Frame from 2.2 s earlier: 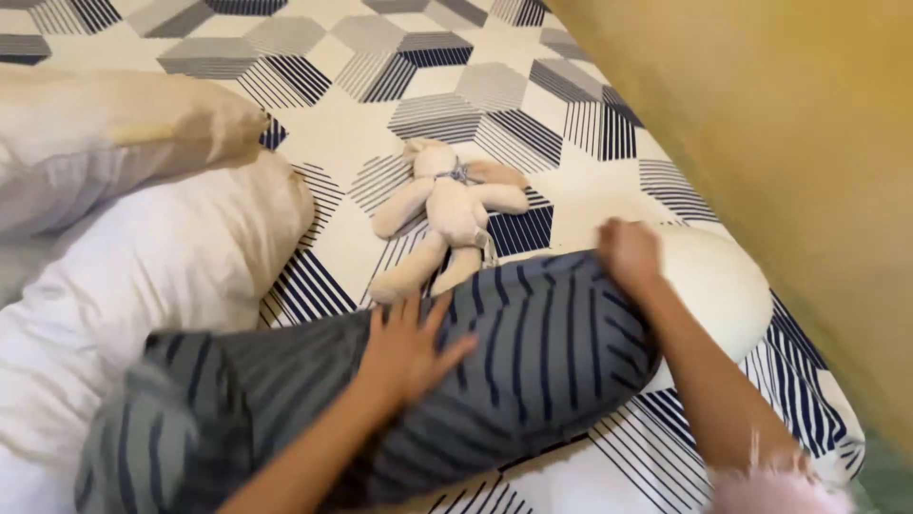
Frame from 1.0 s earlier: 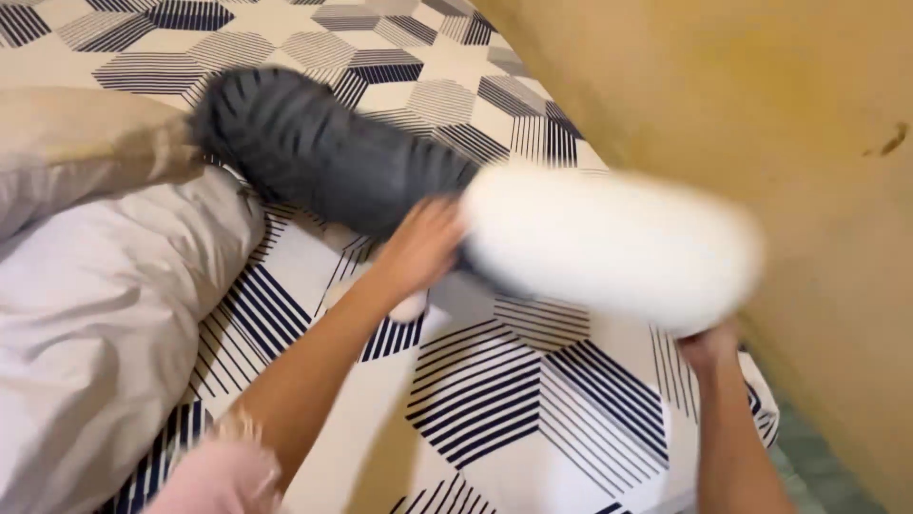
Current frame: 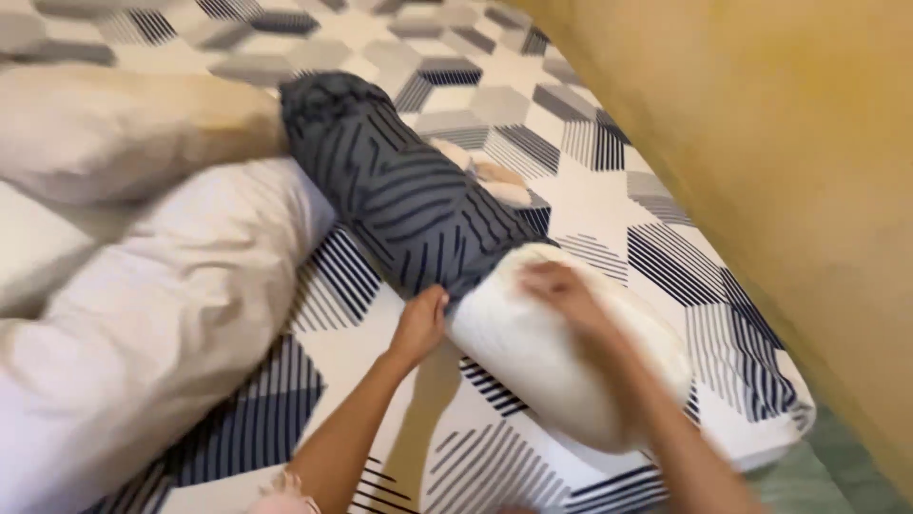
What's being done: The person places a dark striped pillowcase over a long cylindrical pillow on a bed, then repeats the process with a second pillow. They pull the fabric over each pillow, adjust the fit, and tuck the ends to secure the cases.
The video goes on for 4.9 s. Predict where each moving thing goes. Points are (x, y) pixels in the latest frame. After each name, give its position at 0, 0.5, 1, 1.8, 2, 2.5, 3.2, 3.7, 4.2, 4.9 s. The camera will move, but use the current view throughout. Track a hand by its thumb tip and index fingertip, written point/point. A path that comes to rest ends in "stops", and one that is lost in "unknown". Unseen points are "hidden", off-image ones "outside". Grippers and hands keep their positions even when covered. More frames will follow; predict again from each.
firm cream cylindrical bolster pillow: (531, 331) (538, 344) (538, 367) (538, 381) (552, 355) (591, 336) (511, 348) (528, 352) (503, 390) (467, 451)
dark striped bolster pillowcase: (399, 193) (388, 182) (410, 195) (425, 225) (427, 212) (452, 215) (447, 227) (427, 227) (415, 254) (416, 268)
left hand: (441, 300)/(442, 301) (478, 264)/(478, 254) (521, 231)/(510, 227) (491, 324)/(483, 312) (488, 276)/(484, 261) (515, 315)/(518, 307) (434, 342)/(434, 319) (490, 300)/(487, 272) (436, 393)/(425, 396) (466, 385)/(463, 374)
right hand: (523, 299)/(546, 253) (586, 372)/(595, 300) (572, 373)/(600, 314) (536, 326)/(547, 295) (599, 340)/(611, 309) (507, 340)/(524, 299) (561, 297)/(562, 294) (520, 432)/(525, 368) (581, 337)/(560, 318) (477, 338)/(450, 329)

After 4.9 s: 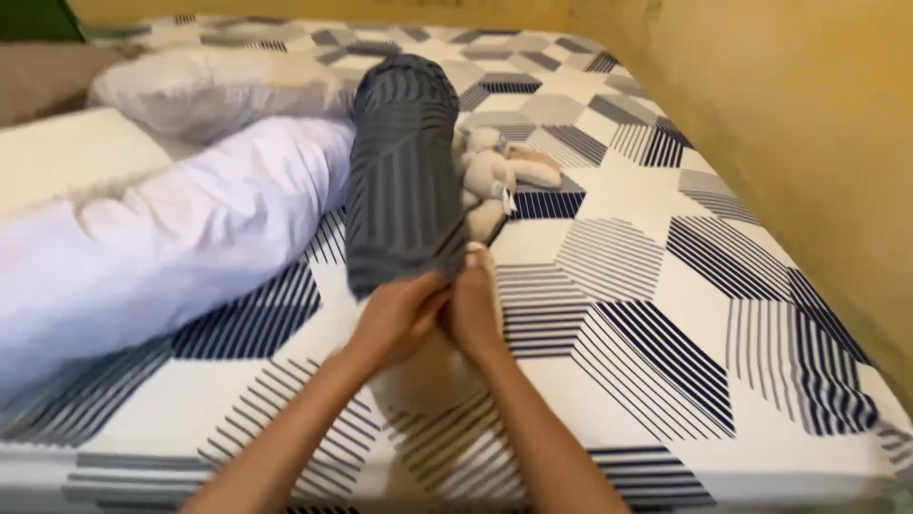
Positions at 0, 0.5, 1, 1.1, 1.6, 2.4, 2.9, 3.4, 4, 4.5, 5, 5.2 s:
firm cream cylindrical bolster pillow: (435, 364) (399, 318) (511, 278) (511, 281) (508, 255) (514, 288) (439, 351) (527, 308) (408, 303) (500, 278) (514, 307) (523, 309)
dark striped bolster pillowcase: (405, 174) (402, 151) (423, 138) (432, 156) (435, 135) (437, 158) (428, 172) (469, 168) (434, 179) (441, 154) (435, 196) (440, 212)
left hand: (440, 295)/(440, 286) (359, 245)/(351, 238) (426, 302)/(417, 288) (426, 270)/(426, 256) (440, 216)/(440, 212) (469, 272)/(446, 263) (494, 258)/(504, 254) (437, 327)/(426, 285) (493, 290)/(491, 295) (470, 266)/(449, 228) (481, 307)/(474, 312) (482, 329)/(469, 336)
right hand: (458, 253)/(441, 252) (449, 302)/(441, 302) (461, 294)/(461, 279) (451, 297)/(448, 284) (475, 358)/(476, 266) (606, 238)/(599, 226) (439, 322)/(479, 268) (603, 283)/(614, 272) (473, 311)/(483, 299) (534, 298)/(520, 304) (446, 317)/(468, 277) (456, 300)/(477, 263)

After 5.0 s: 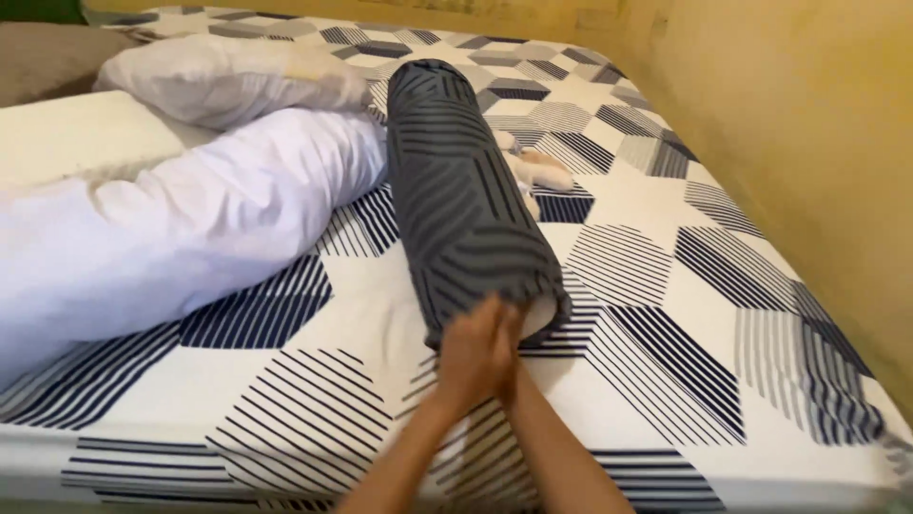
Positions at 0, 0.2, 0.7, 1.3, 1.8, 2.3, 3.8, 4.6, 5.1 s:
firm cream cylindrical bolster pillow: (536, 317) (545, 319) (526, 314) (505, 308) (484, 328) outside hidden hidden hidden
dark striped bolster pillowcase: (459, 200) (463, 217) (463, 215) (441, 186) (452, 114) outside (680, 97) outside outside
left hand: (506, 316)/(498, 321) (506, 339)/(492, 345) (474, 382)/(481, 355) (444, 248)/(421, 232) (448, 237)/(428, 203) outside (599, 151)/(566, 124) outside unknown
right hand: (462, 324)/(487, 284) (473, 307)/(496, 270) (499, 348)/(514, 320) (544, 255)/(518, 248) (567, 273)/(507, 270) outside (650, 148)/(663, 149) outside outside

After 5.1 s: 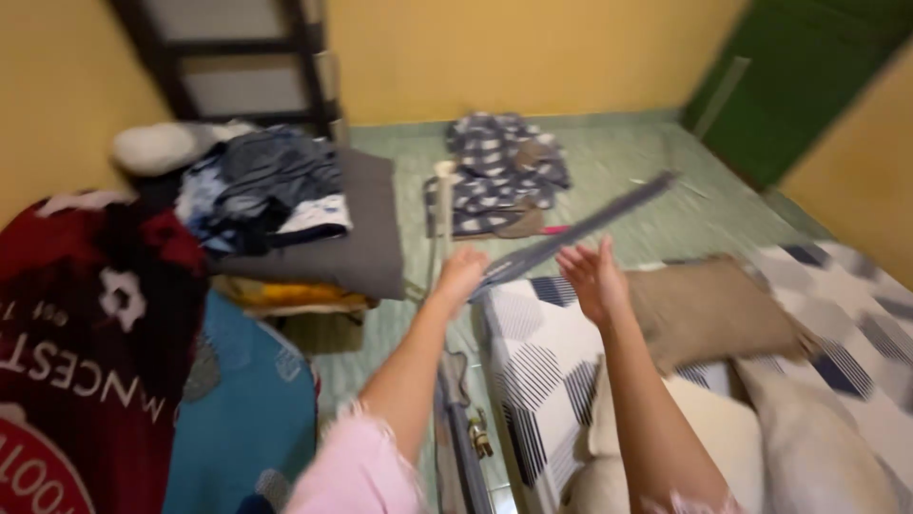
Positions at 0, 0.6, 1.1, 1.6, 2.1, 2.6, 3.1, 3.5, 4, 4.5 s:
dark striped bolster pillowcase: (278, 171) (291, 144) (273, 168) (396, 46) (580, 151) (659, 268) (783, 262) outside (753, 439) (748, 468)
left hand: (482, 248)/(478, 246) (312, 201)/(302, 191) (240, 194)/(236, 188) outside (589, 89)/(585, 96) (662, 177)/(655, 177) (864, 176)/(869, 177) outside (760, 492)/(752, 496) (723, 491)/(701, 481)
right hand: (612, 241)/(575, 245) (356, 189)/(357, 194) (311, 207)/(312, 206) (509, 13)/outside (707, 197)/(704, 164) (863, 289)/(839, 270) outside outside outside outside

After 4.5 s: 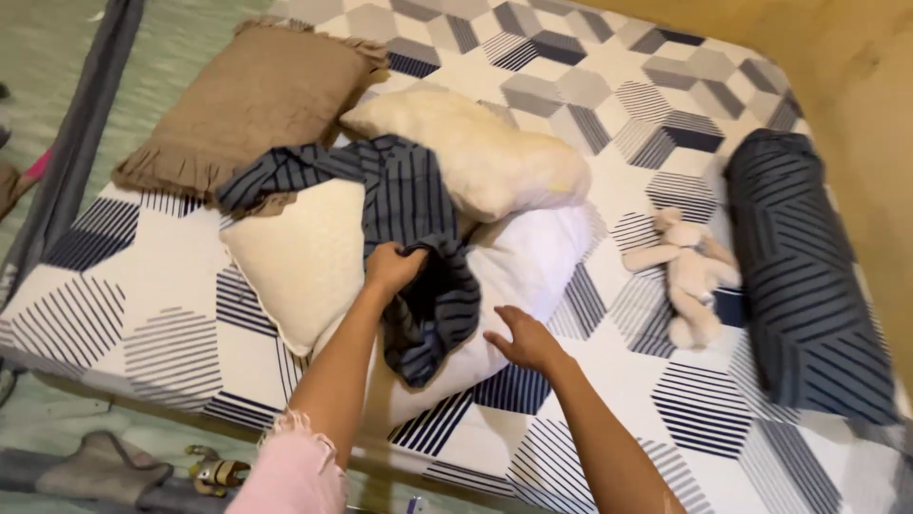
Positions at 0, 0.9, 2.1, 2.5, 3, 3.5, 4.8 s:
dark striped bolster pillowcase: (402, 214) (410, 243) (395, 239) (414, 261) (408, 267) (415, 250) (445, 266)
soft long white bolster pillow: (506, 286) (597, 326) (520, 377) (539, 373) (541, 376) (561, 359) (575, 358)
left hand: (423, 250)/(408, 259) (376, 204)/(377, 215) (471, 281)/(474, 266) (428, 327)/(446, 299) (417, 378)/(411, 359) (431, 363)/(427, 350) (538, 366)/(542, 362)
right hand: (487, 335)/(498, 308) (645, 344)/(680, 339) (469, 338)/(474, 291) (514, 315)/(527, 284) (471, 327)/(492, 310) (476, 341)/(489, 334) (500, 345)/(515, 336)

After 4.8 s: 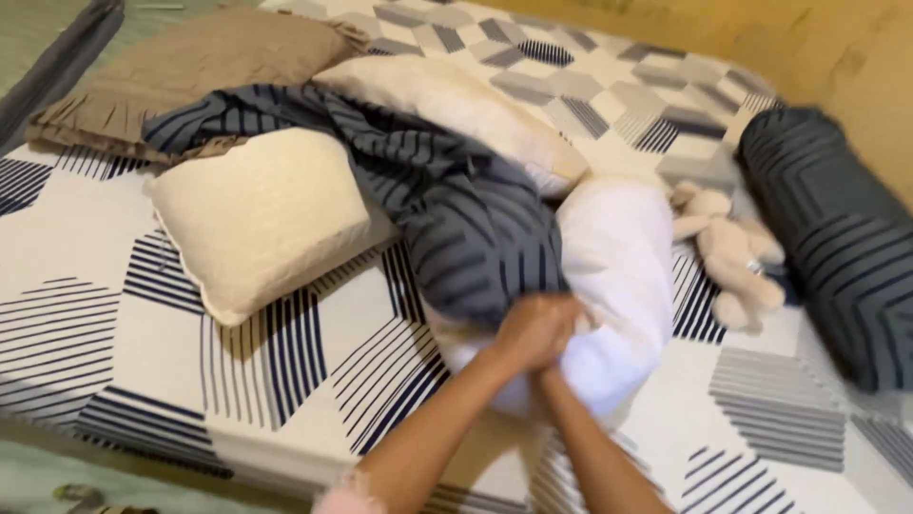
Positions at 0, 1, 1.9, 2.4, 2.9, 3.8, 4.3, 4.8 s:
dark striped bolster pillowcase: (435, 193) (410, 183) (505, 133) (415, 191) (385, 195) (431, 206) (459, 185) (475, 220)
soft long white bolster pillow: (606, 314) (608, 316) (860, 317) (727, 378) (654, 344) (665, 344) (681, 332) (748, 369)
left hand: (565, 311)/(569, 307) (500, 376)/(498, 355) (596, 130)/(576, 89) (577, 238)/(579, 223) (517, 190)/(492, 169) (598, 286)/(607, 275) (606, 227)/(583, 203) (609, 314)/(607, 314)
right hand: (508, 304)/(526, 295) (515, 277)/(522, 275) (815, 371)/(794, 377) (715, 325)/(730, 345) (545, 297)/(564, 270) (585, 247)/(585, 244) (629, 266)/(659, 250) (640, 266)/(642, 255)

